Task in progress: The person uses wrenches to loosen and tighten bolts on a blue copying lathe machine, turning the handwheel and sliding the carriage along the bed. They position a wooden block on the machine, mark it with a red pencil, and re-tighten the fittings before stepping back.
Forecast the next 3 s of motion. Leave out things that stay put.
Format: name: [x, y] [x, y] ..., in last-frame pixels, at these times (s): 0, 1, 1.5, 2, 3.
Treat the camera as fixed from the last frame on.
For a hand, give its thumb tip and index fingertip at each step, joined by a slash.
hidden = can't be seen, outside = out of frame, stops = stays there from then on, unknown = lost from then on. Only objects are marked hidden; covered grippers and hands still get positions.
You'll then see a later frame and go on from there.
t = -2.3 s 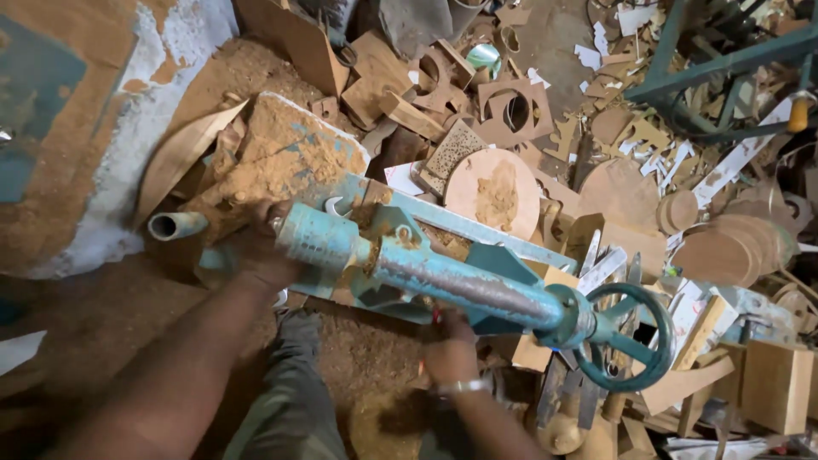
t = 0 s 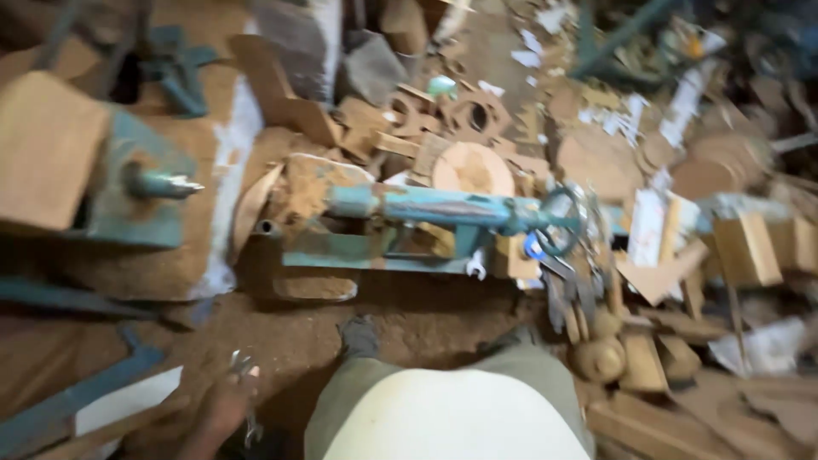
silver open-ended wrenches: [247, 396] [359, 315] [415, 341] [395, 337] hidden
left hand: [256, 371]/[250, 391] [322, 305]/[335, 299] [387, 325]/[390, 321] [368, 349]/[366, 352] [328, 243]/[347, 220]
right hand: [577, 456]/[577, 445] [568, 396]/[573, 374] [461, 361]/[454, 358] [476, 341]/[474, 324] [477, 292]/[484, 280]

